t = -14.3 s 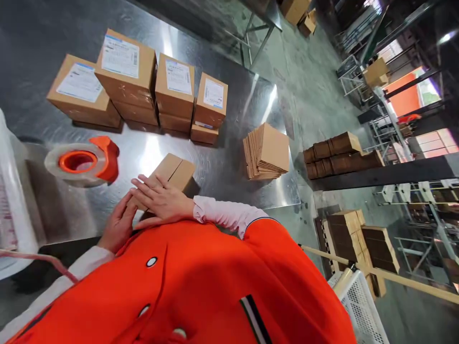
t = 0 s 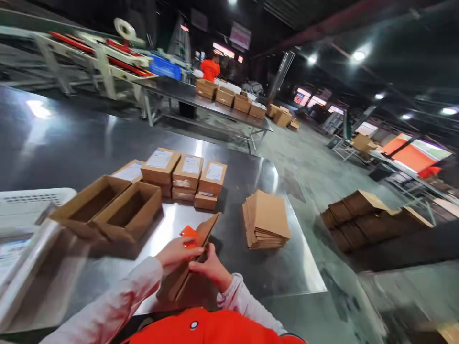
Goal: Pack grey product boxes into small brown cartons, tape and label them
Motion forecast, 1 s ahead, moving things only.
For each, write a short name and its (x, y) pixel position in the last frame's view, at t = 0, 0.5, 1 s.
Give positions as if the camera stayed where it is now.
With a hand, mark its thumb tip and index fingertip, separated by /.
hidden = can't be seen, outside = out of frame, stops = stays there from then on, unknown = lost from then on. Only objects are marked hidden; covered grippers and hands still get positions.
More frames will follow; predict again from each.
orange tape dispenser with clear tape: (186, 239) (144, 230) hidden
small brown carton: (191, 263) (185, 246) (183, 266)
left hand: (204, 249)/(196, 249) (170, 231)/(168, 235) unknown
right hand: (186, 269)/(198, 248) (169, 294)/(174, 282) (178, 266)/(185, 236)

